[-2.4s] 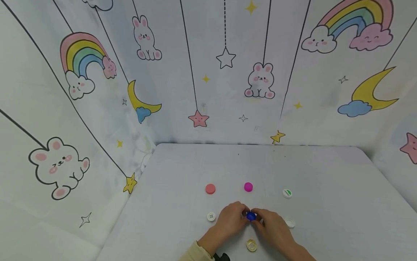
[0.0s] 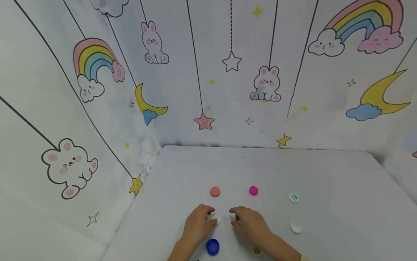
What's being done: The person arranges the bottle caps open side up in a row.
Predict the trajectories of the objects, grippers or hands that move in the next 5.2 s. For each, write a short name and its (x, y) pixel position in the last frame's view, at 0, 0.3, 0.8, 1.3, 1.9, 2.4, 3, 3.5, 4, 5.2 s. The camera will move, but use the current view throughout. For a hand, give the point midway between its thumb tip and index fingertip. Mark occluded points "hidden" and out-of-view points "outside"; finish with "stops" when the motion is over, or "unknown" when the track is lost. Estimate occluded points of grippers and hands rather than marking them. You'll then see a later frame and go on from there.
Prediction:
left hand: (217, 218) (214, 220) (214, 223) (215, 223) (216, 222) (214, 217) (214, 214) (210, 211) (210, 214) (213, 224)
right hand: (232, 220) (224, 222) (219, 223) (219, 223) (218, 221) (215, 217) (216, 216) (212, 215) (214, 214) (216, 225)

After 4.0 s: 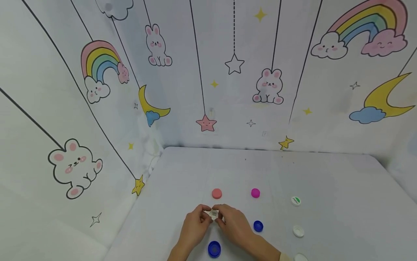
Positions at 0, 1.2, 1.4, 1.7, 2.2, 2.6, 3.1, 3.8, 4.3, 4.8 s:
white bottle cap with gray code: (214, 214) (215, 224) stops
left hand: (211, 215) (215, 226) (214, 226) (213, 225) (210, 210) (211, 198) (214, 195) stops
right hand: (215, 216) (218, 226) (217, 227) (219, 225) (226, 213) (226, 204) (224, 197) (221, 196) stops

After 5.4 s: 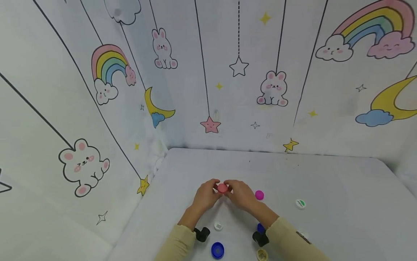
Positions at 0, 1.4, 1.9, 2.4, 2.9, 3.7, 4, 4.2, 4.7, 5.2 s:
left hand: (222, 189) (219, 187) (220, 191) (219, 194) (219, 196) (220, 193) (228, 190) (237, 188) (251, 192) (257, 196)
right hand: (225, 190) (223, 189) (223, 191) (224, 194) (224, 196) (228, 194) (234, 191) (239, 191) (255, 191) (264, 196)

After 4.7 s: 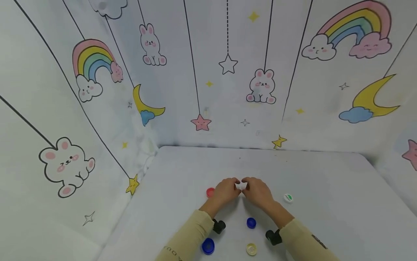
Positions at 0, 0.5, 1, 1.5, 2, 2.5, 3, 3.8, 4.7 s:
left hand: (241, 188) (247, 192) (248, 194) (249, 191) (250, 187) (251, 187) (249, 189) (248, 189) (247, 195)
right hand: (244, 187) (254, 192) (252, 193) (252, 191) (253, 187) (252, 185) (252, 185) (250, 191) (250, 197)

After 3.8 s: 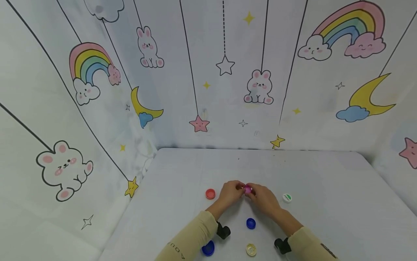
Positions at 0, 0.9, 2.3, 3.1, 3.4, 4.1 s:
left hand: (246, 190) (246, 196) (273, 191) (283, 201) (284, 201) (284, 195)
right hand: (248, 191) (249, 197) (292, 193) (291, 201) (290, 201) (290, 196)

